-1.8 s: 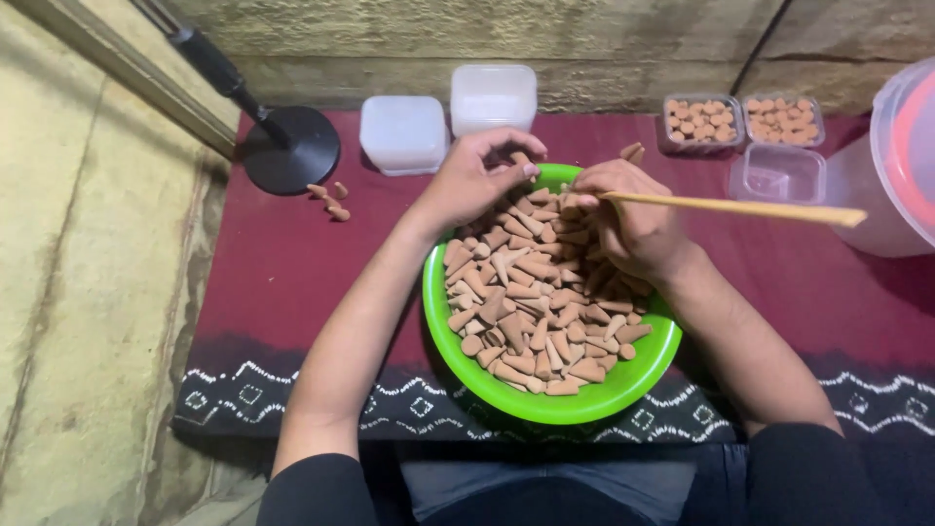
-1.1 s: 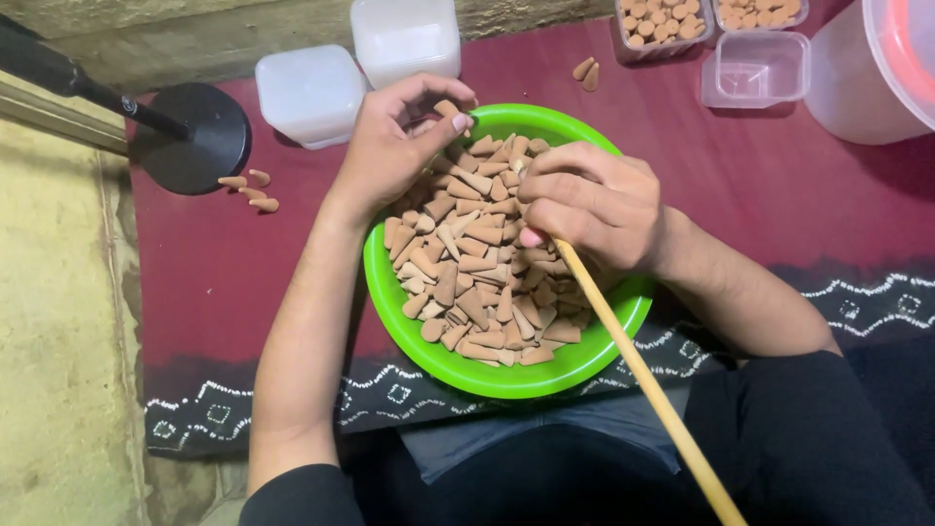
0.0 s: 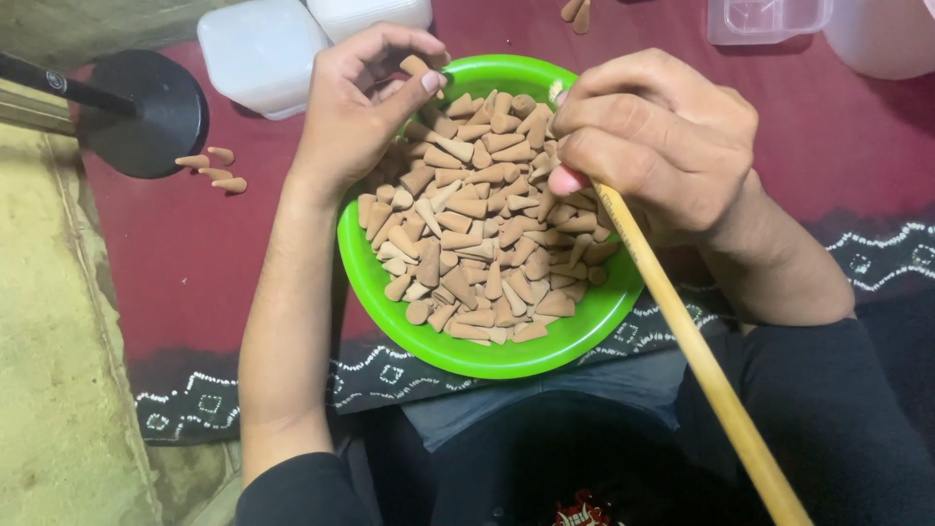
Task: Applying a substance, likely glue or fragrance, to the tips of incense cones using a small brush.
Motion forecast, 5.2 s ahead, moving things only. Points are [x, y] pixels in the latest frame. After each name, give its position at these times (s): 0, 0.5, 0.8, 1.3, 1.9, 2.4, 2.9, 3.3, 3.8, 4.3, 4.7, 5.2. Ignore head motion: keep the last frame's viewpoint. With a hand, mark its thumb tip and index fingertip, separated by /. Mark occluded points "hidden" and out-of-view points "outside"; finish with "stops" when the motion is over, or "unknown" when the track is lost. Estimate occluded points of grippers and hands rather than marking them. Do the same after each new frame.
long wooden paintbrush: [678, 319] [676, 297] [660, 302] [654, 280] [667, 95] [670, 52] [683, 92] [671, 103] [685, 71] [681, 62] [666, 113] [672, 131]
tan incense cone: [419, 70] [420, 72] [418, 69] [417, 73] [432, 75] [431, 72] [436, 77] [441, 69] [447, 84] [445, 78] [443, 72] [426, 53]
left hand: [442, 78]/[441, 54] [443, 80]/[441, 56] [443, 80]/[440, 58] [443, 81]/[436, 66] [446, 90]/[412, 31] [444, 88]/[431, 46] [445, 85]/[447, 47] [444, 90]/[448, 52] [446, 84]/[460, 67] [444, 79]/[457, 59] [445, 85]/[451, 39] [428, 66]/[435, 22]
right hand: [549, 180]/[565, 150] [538, 163]/[562, 132] [529, 170]/[555, 137] [524, 164]/[547, 135] [508, 104]/[514, 86] [507, 97]/[519, 83] [535, 87]/[544, 75] [543, 90]/[548, 78] [551, 84]/[552, 81] [549, 92]/[548, 91] [546, 84]/[534, 80] [513, 83]/[527, 76]

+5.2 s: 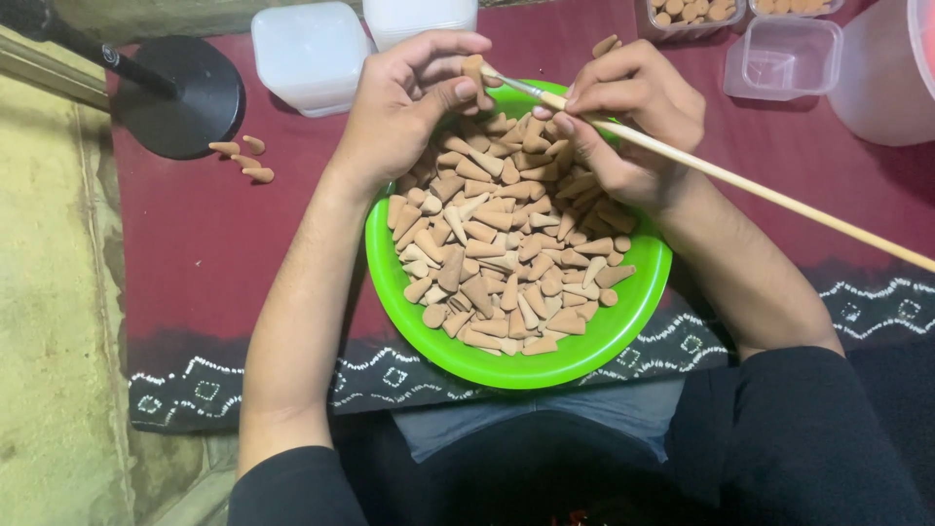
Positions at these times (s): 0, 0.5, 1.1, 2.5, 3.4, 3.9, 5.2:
long wooden paintbrush: [701, 167] [710, 145] [699, 173] [638, 175] [578, 194] [578, 184] [594, 172]
tan incense cone: [475, 72] [475, 83] [479, 85] [505, 117] [495, 139] [495, 124] [510, 122]
left hand: [476, 84]/[488, 45] [475, 83]/[495, 53] [481, 90]/[497, 56] [507, 123]/[508, 104] [435, 135]/[490, 145] [440, 89]/[462, 78] [491, 111]/[500, 108]
right hand: [557, 108]/[572, 102] [557, 126]/[571, 148] [586, 113]/[560, 125] [535, 138]/[532, 116] [519, 154]/[507, 137] [522, 133]/[516, 121] [532, 118]/[543, 115]

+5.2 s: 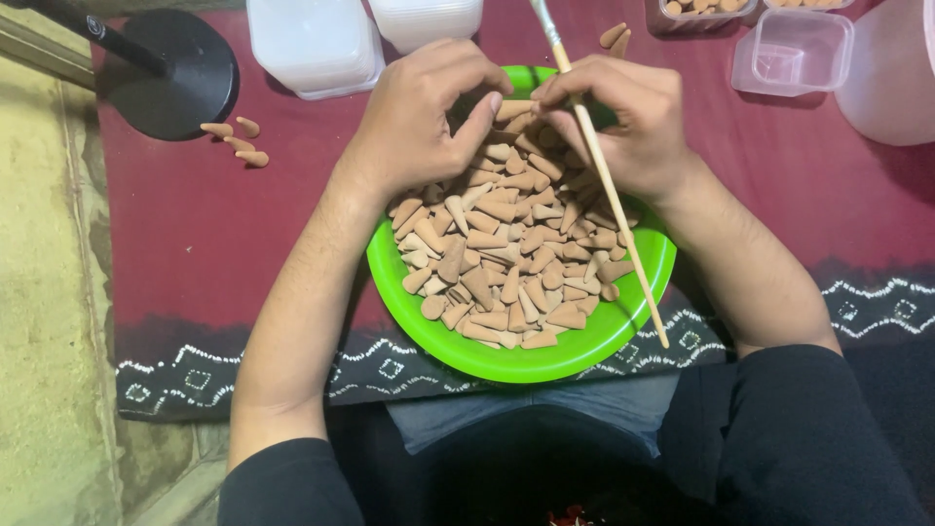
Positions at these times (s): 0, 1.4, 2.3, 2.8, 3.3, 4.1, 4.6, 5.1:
long wooden paintbrush: [599, 164] [733, 116] [711, 163] [666, 187] [703, 189] [713, 181] [683, 186] [718, 184]
tan incense cone: [514, 110] hidden [482, 68] [477, 62] [482, 71] [483, 73] [481, 67] [486, 81]
left hand: [495, 97]/[504, 94] [489, 63]/[506, 50] [482, 52]/[496, 40] [485, 61]/[496, 40] [489, 82]/[485, 64] [478, 62]/[494, 45] [474, 67]/[493, 21] [500, 95]/[488, 80]
right hand: [537, 106]/[549, 102] [650, 79]/[627, 96] [551, 131]/[550, 134] [565, 145]/[542, 109] [622, 154]/[563, 127] [589, 133]/[556, 148] [556, 144]/[546, 103] [601, 134]/[569, 128]

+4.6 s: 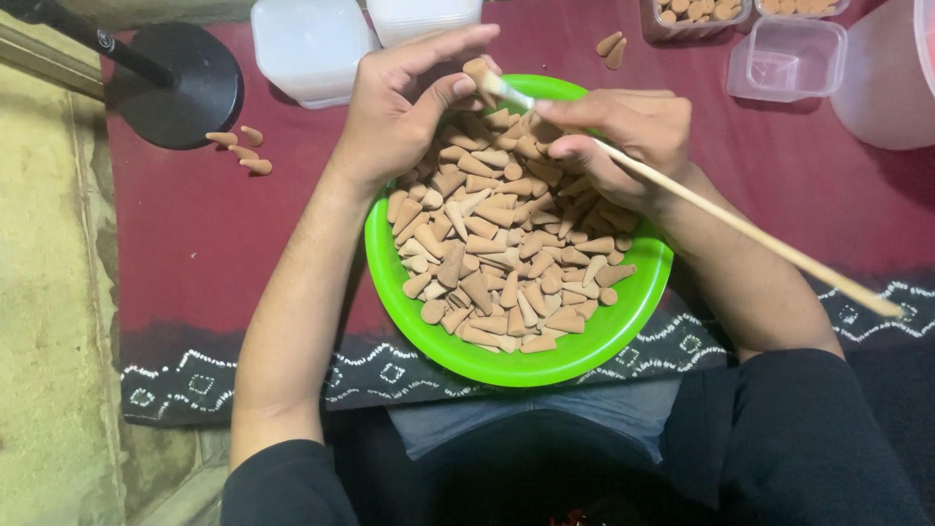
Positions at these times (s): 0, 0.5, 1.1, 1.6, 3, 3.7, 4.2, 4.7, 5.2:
long wooden paintbrush: [679, 190] [713, 188] [719, 194] [624, 234] [560, 248] [560, 248] [592, 236] [598, 175] [605, 147]
tan incense cone: [481, 76] [485, 89] [483, 94] [494, 75] hidden [592, 65] [592, 65] hidden hidden
tan incense cone: hidden hidden hidden hidden hidden hidden hidden [532, 128] [541, 103]
left hand: [473, 75]/[492, 31] [499, 102]/[487, 88] [493, 101]/[479, 91] [495, 87]/[497, 58] [424, 79]/[444, 82] [445, 67]/[459, 72] [447, 70]/[462, 72] [448, 67]/[464, 66] [501, 129]/[497, 125]
right hand: [554, 150]/[544, 110] [597, 140]/[567, 134] [568, 141]/[554, 154] [517, 159]/[506, 146] [590, 74]/[605, 64] [590, 49]/[593, 41] [519, 205]/[517, 176] [528, 138]/[544, 115] [556, 91]/[564, 79]

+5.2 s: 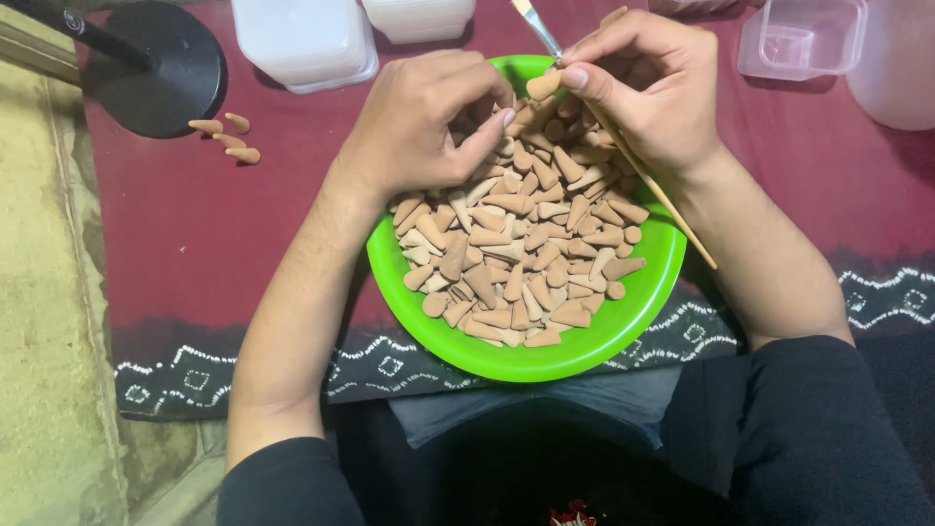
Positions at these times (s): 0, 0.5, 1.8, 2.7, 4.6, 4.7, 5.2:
long wooden paintbrush: [614, 133] [603, 148] [617, 181] [644, 186] hidden hidden hidden
tan incense cone: [545, 85] [524, 105] [478, 38] [466, 37] hidden hidden hidden
left hand: [502, 113]/[498, 110] [530, 120]/[519, 95] [466, 41]/[483, 39] [458, 32]/[475, 32] [495, 67]/[466, 115] [498, 65]/[469, 117] unknown
right hand: [561, 72]/[570, 58] [548, 103]/[551, 87] [558, 76]/[545, 76] [561, 129]/[561, 103] unknown

